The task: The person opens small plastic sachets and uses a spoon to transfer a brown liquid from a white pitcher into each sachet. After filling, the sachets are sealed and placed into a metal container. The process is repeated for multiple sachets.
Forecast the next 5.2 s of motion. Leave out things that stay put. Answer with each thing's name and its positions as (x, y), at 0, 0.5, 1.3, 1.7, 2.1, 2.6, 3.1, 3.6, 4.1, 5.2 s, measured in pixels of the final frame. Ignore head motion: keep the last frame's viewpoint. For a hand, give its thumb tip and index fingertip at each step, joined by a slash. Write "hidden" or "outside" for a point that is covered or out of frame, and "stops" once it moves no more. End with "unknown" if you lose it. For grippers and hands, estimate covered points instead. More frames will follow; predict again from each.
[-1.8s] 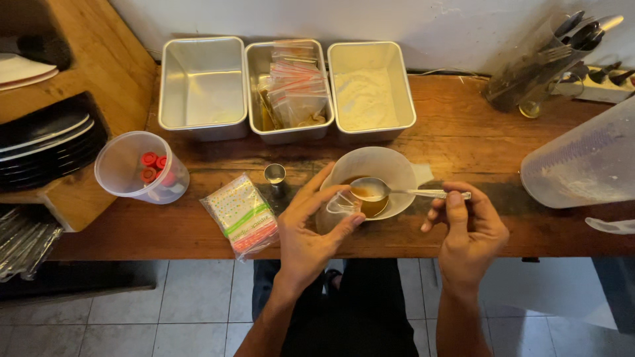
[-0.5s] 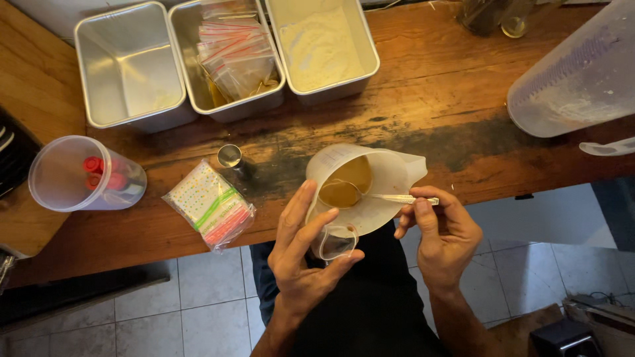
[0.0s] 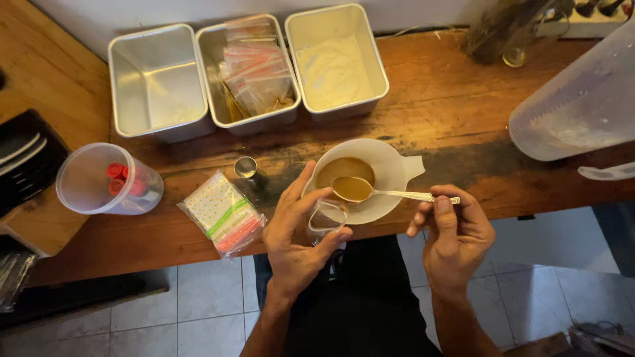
metal spoon: (393, 193) (387, 177) (394, 169) (397, 167) (398, 167) (402, 168) (401, 170) (388, 173) (378, 178) (371, 184)
small clear zip sachet: (326, 219) (311, 201) (304, 197) (309, 194) (312, 194) (314, 195) (319, 195) (323, 193) (323, 193) (316, 195)
small white plastic pitcher: (359, 181) (348, 165) stops
left hand: (349, 227)/(329, 191) (336, 209)/(317, 172) (333, 209)/(306, 167) (339, 209)/(310, 166) (343, 206)/(314, 163) (344, 206)/(315, 163) (352, 209)/(324, 163) (353, 210)/(325, 164) (353, 211)/(325, 165) (344, 209)/(317, 167)
right hand: (443, 198)/(433, 193) (438, 184)/(427, 177) (448, 167)/(437, 162) (457, 161)/(444, 158) (460, 160)/(445, 156) (464, 160)/(449, 157) (463, 159)/(447, 157) (438, 163)/(425, 159) (421, 167)/(407, 162) (409, 176)/(401, 166)

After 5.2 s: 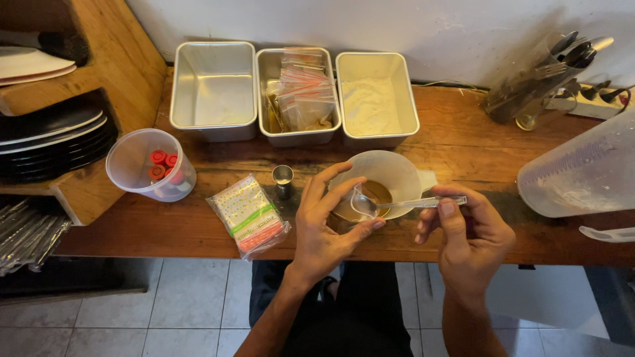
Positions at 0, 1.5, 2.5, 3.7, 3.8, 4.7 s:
metal spoon: (407, 203) (408, 206) (422, 218) (416, 231) (416, 229) (416, 197)
small clear zip sachet: (358, 204) (352, 205) (371, 232) (387, 255) (383, 248) (354, 200)
small white plastic pitcher: (380, 185) (380, 185) (391, 208) (395, 222) (394, 219) (380, 184)
left hand: (382, 222)/(364, 179) (375, 221)/(357, 179) (394, 251)/(381, 210) (406, 267)/(394, 229) (402, 262)/(392, 222) (379, 215)/(366, 179)
right hand: (445, 201)/(437, 191) (456, 207)/(448, 199) (467, 226)/(457, 219) (456, 239)/(448, 231) (458, 236)/(448, 229) (459, 207)/(452, 199)

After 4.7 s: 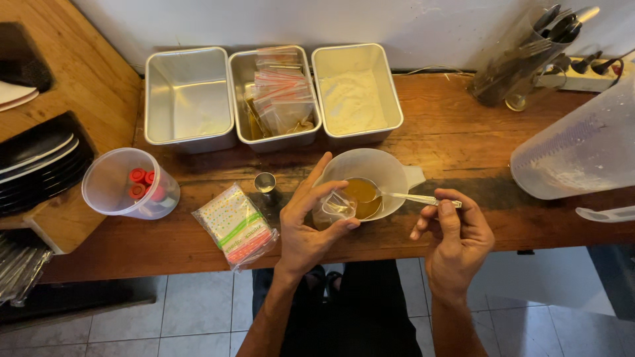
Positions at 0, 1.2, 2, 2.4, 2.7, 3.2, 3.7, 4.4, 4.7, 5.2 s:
metal spoon: (402, 195) (406, 195) (423, 196) (415, 196) (407, 195) (395, 198) (394, 197) (382, 201) (375, 206) (343, 230)
small clear zip sachet: (334, 207) (334, 212) (339, 211) (344, 210) (349, 210) (346, 212) (342, 211) (336, 211) (332, 213) (327, 215)
left hand: (361, 221)/(345, 184) (359, 225)/(344, 186) (367, 226)/(349, 187) (369, 228)/(350, 189) (370, 232)/(352, 189) (367, 231)/(350, 189) (365, 230)/(347, 187) (360, 227)/(342, 185) (357, 228)/(339, 186) (352, 231)/(334, 187)
right hand: (446, 203)/(438, 196) (459, 198)/(444, 196) (489, 193)/(469, 192) (472, 188)/(454, 188) (459, 185)/(442, 184) (440, 186)/(425, 185) (436, 187)/(422, 184) (418, 193)/(407, 186) (407, 200)/(396, 193) (358, 236)/(348, 226)

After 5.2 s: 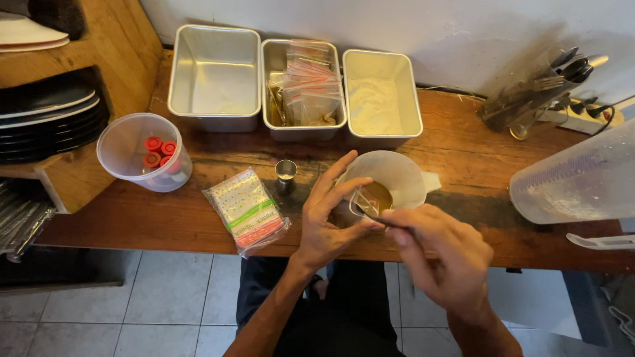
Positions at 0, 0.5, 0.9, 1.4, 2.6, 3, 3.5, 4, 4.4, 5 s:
metal spoon: (382, 220) (405, 210) (444, 189) (426, 223) (432, 223) (433, 201) (430, 198) (437, 198) (441, 198) (449, 199)
small clear zip sachet: (358, 206) (358, 206) (362, 206) (386, 241) (390, 232) (378, 205) (368, 197) (369, 199) stops
small white plastic pitcher: (383, 185) (383, 185) (383, 185) (393, 213) (399, 210) (393, 193) (386, 185) stops
left hand: (381, 225)/(368, 181) (382, 224)/(369, 179) (387, 219)/(374, 186) (407, 255)/(396, 214) (410, 249)/(399, 207) (400, 221)/(391, 184) (390, 213)/(381, 174) (390, 218)/(381, 176) stops
right hand: (396, 228)/(388, 217) (448, 210)/(435, 201) (496, 193)/(482, 188) (464, 229)/(454, 220) (477, 234)/(466, 228) (484, 212)/(470, 206) (480, 206)/(468, 200) (491, 206)/(476, 201) (498, 202)/(481, 200) (511, 199)/(494, 197)

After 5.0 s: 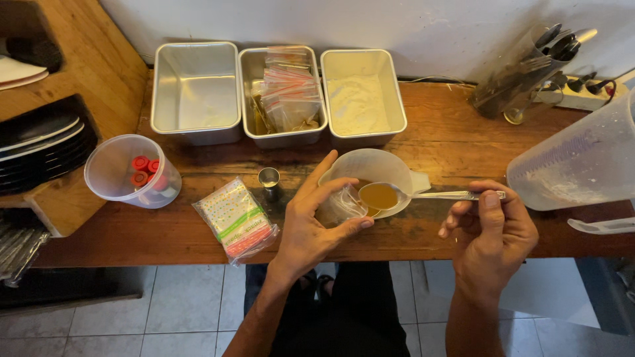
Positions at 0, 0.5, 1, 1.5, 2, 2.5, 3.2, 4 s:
metal spoon: (429, 195) (414, 195) (404, 195) (403, 196) (399, 201) (357, 226) (420, 196) (385, 200)
small clear zip sachet: (345, 205) (352, 205) (352, 205) (352, 205) (347, 204) (336, 209) (324, 215) (319, 224)
left hand: (369, 223)/(355, 182) (370, 226)/(356, 183) (371, 226)/(357, 185) (370, 226)/(356, 184) (368, 225)/(354, 181) (358, 224)/(338, 180) (349, 223)/(319, 185) (351, 233)/(314, 197)
right hand: (489, 191)/(473, 190) (464, 188)/(448, 187) (449, 186)/(432, 184) (447, 188)/(433, 185) (435, 196)/(425, 189) (386, 250)/(377, 240) (476, 207)/(465, 199) (359, 256)/(372, 233)

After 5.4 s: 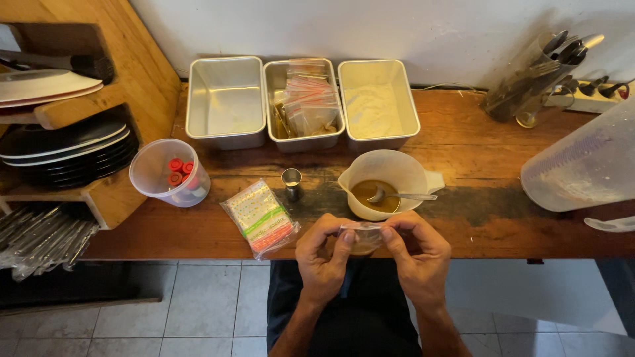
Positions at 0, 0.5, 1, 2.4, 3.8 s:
small clear zip sachet: (363, 238) (365, 242) (366, 246) (308, 112) hidden
left hand: (350, 231)/(359, 226) (364, 238)/(363, 232) (363, 236)/(362, 239) (313, 218)/(309, 211) (259, 243)/(254, 238)
right hand: (384, 229)/(381, 229) (378, 233)/(378, 235) (372, 238)/(372, 238) (320, 106)/(320, 99) (285, 255)/(276, 245)

